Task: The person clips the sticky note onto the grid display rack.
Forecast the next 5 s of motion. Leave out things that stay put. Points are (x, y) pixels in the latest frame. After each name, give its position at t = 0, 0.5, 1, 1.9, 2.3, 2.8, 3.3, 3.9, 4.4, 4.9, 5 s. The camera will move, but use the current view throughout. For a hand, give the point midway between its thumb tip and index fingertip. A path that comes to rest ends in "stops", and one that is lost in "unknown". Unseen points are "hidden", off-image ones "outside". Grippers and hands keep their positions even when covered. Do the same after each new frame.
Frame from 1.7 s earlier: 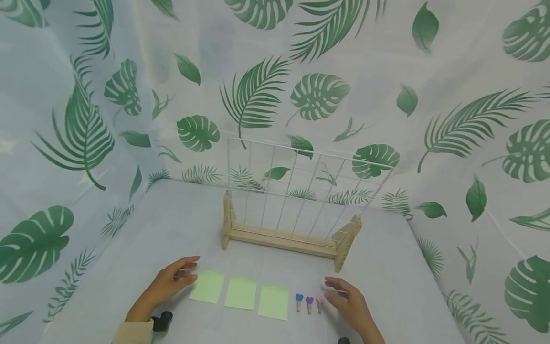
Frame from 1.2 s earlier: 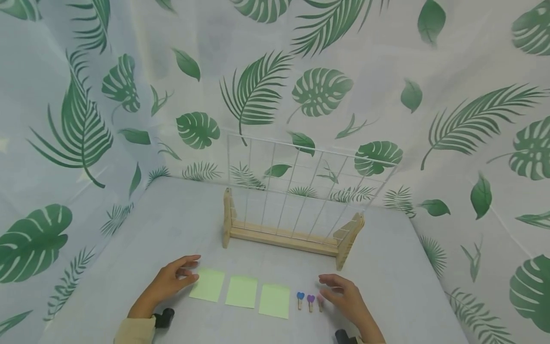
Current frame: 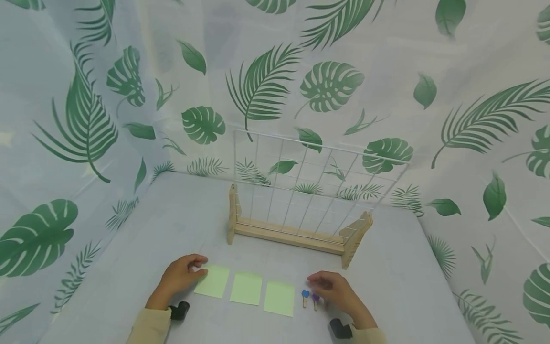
light green sticky note: (212, 282) (212, 282) (212, 282) (210, 285) (208, 283) (209, 278) (209, 278) (210, 276) (212, 270) stops
blue heart clothespin: (305, 297) (305, 297) (305, 297) (305, 295) (305, 293) (305, 284) (310, 276) (309, 267) (309, 262) stops
left hand: (217, 266) (217, 267) (217, 266) (214, 266) (211, 264) (210, 261) (210, 262) (211, 259) (212, 255) stops
right hand: (318, 285) (314, 291) (312, 295) (313, 293) (313, 292) (313, 282) (317, 273) (316, 264) (316, 260) stops

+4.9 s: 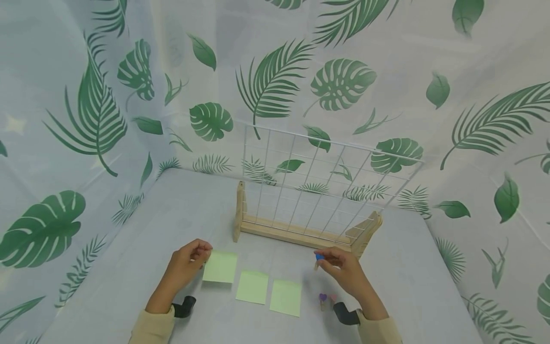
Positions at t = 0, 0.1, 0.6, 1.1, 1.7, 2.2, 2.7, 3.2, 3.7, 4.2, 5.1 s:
light green sticky note: (220, 267) (221, 266) (222, 259) (225, 253) (232, 248) (237, 242) (239, 239) (245, 235) (250, 230) (254, 226) (258, 220)
blue heart clothespin: (318, 260) (318, 259) (317, 256) (319, 250) (319, 246) (317, 240) (316, 237) (315, 234) (309, 228) (307, 225) (303, 221)
left hand: (221, 251) (220, 250) (222, 243) (225, 236) (231, 231) (235, 226) (239, 221) (244, 217) (248, 212) (254, 207) (257, 203)
right hand: (325, 257) (325, 256) (325, 252) (325, 246) (325, 243) (323, 238) (323, 235) (322, 232) (317, 226) (314, 223) (311, 218)

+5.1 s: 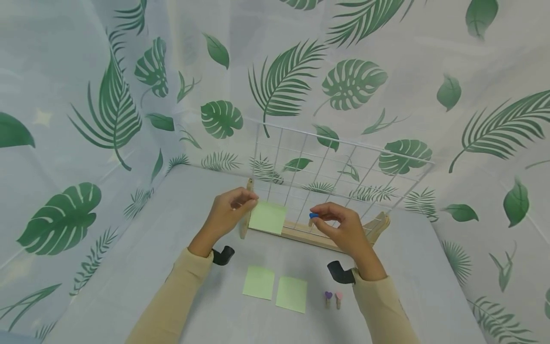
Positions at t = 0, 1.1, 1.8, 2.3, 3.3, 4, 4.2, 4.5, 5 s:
light green sticky note: (268, 217) (271, 210) (274, 203) (275, 199) (277, 190) (280, 187) (280, 185) (281, 183) (282, 180)
blue heart clothespin: (313, 219) (314, 209) (312, 204) (311, 200) (311, 191) (309, 183) (310, 181) (308, 179) (304, 176)
left hand: (267, 200) (270, 193) (272, 186) (273, 183) (274, 175) (277, 170) (278, 169) (278, 167) (279, 163)
right hand: (320, 216) (323, 206) (321, 202) (320, 199) (321, 189) (320, 181) (320, 179) (319, 177) (315, 174)

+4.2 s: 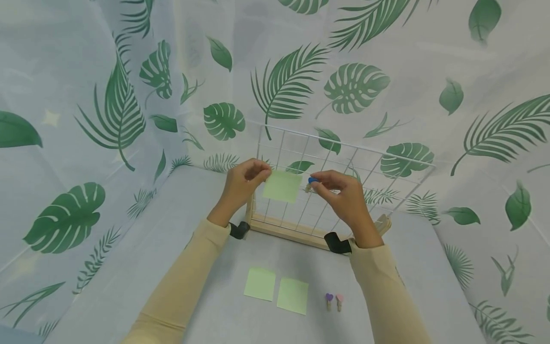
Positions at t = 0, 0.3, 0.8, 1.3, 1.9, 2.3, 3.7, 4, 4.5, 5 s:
light green sticky note: (282, 186) (282, 185) (283, 181) (284, 178) (286, 176) (284, 173) (286, 167) stops
blue heart clothespin: (311, 183) (310, 181) (306, 178) (306, 174) (304, 170) (303, 166) (301, 151) (297, 150) stops
left hand: (280, 171) (279, 169) (281, 165) (281, 162) (283, 159) (283, 156) (284, 150) stops
right hand: (321, 181) (320, 178) (316, 176) (316, 172) (316, 168) (315, 164) (312, 148) (308, 146) (303, 144) (310, 148)

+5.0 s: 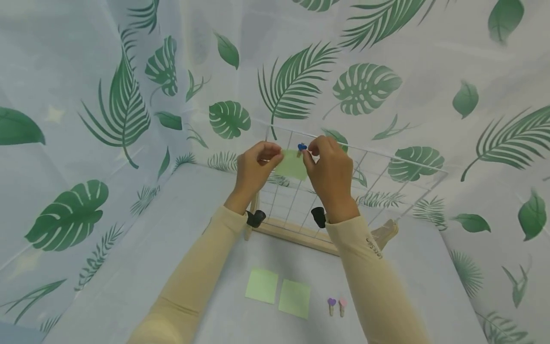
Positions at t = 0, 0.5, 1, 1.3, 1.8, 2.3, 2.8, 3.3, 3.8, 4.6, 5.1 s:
left hand: (291, 152) (276, 167) (268, 213) (268, 241) (261, 261) (265, 264) (266, 265) (266, 270) stops
right hand: (318, 150) (329, 173) (348, 227) (367, 264) (360, 285) (360, 285) (357, 287) (350, 293) (345, 296) stops

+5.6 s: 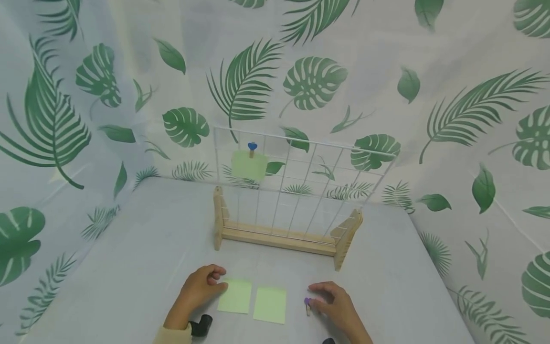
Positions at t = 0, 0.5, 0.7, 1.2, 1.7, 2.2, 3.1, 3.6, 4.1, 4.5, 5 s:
light green sticky note: (235, 296) (235, 296) (235, 296) (236, 297) (234, 298) (236, 294) (238, 281) (241, 272) (245, 266) (248, 264) (251, 253)
purple heart clothespin: (308, 305) (307, 304) (307, 304) (310, 305) (311, 300) (317, 286) (321, 278) (325, 271) (326, 262) (326, 256) (325, 250)
left hand: (236, 278) (235, 279) (235, 279) (234, 280) (234, 278) (235, 275) (237, 264) (239, 255) (242, 249) (246, 247) (247, 237)
right hand: (318, 294) (316, 297) (316, 300) (320, 303) (320, 295) (324, 282) (328, 276) (332, 267) (333, 260) (332, 253) (332, 247)

